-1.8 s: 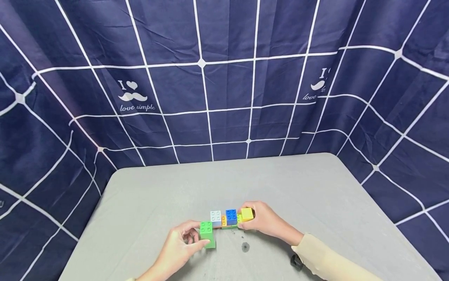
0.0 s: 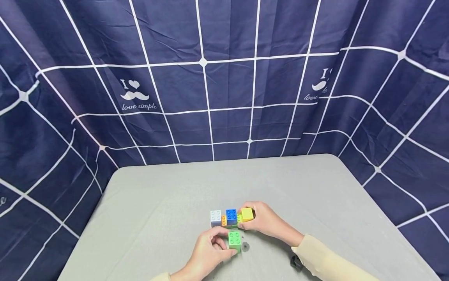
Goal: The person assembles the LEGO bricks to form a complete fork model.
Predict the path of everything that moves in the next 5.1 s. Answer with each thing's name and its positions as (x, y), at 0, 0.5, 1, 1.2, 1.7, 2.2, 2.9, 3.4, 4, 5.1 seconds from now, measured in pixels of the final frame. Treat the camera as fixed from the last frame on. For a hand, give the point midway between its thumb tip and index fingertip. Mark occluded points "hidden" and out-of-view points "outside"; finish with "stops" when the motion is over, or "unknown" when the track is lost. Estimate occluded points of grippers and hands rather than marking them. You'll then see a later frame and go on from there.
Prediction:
multicolored three-pronged LEGO fork head: (232, 219) (231, 219) (231, 219) (232, 219) (231, 218) (231, 215) (231, 213) (232, 219) (234, 227) (234, 232)
left hand: (241, 247) (225, 245) (221, 224) (225, 225) (227, 226) (226, 223) (227, 221) (230, 228) (235, 238) (237, 243)
right hand: (246, 223) (246, 224) (246, 224) (246, 224) (246, 224) (245, 222) (244, 219) (246, 225) (249, 235) (250, 240)

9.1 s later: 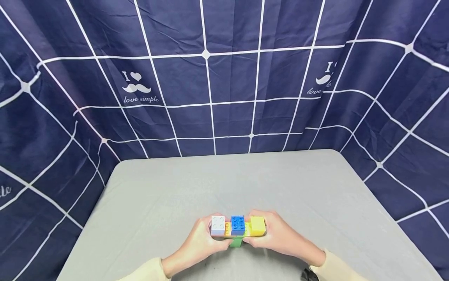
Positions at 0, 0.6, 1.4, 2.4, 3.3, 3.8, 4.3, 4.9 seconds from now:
multicolored three-pronged LEGO fork head: (238, 227) (236, 226) (237, 227) (237, 227) (237, 228) (237, 228) (237, 227) (235, 217)
left hand: (239, 236) (239, 237) (239, 238) (238, 239) (230, 232) (220, 230) (220, 231) (219, 218)
right hand: (252, 237) (252, 236) (252, 237) (253, 237) (254, 230) (264, 229) (264, 227) (260, 216)

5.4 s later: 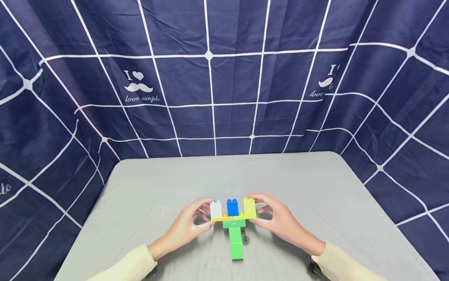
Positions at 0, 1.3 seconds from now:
green LEGO brick stack: (236, 244) (233, 234)

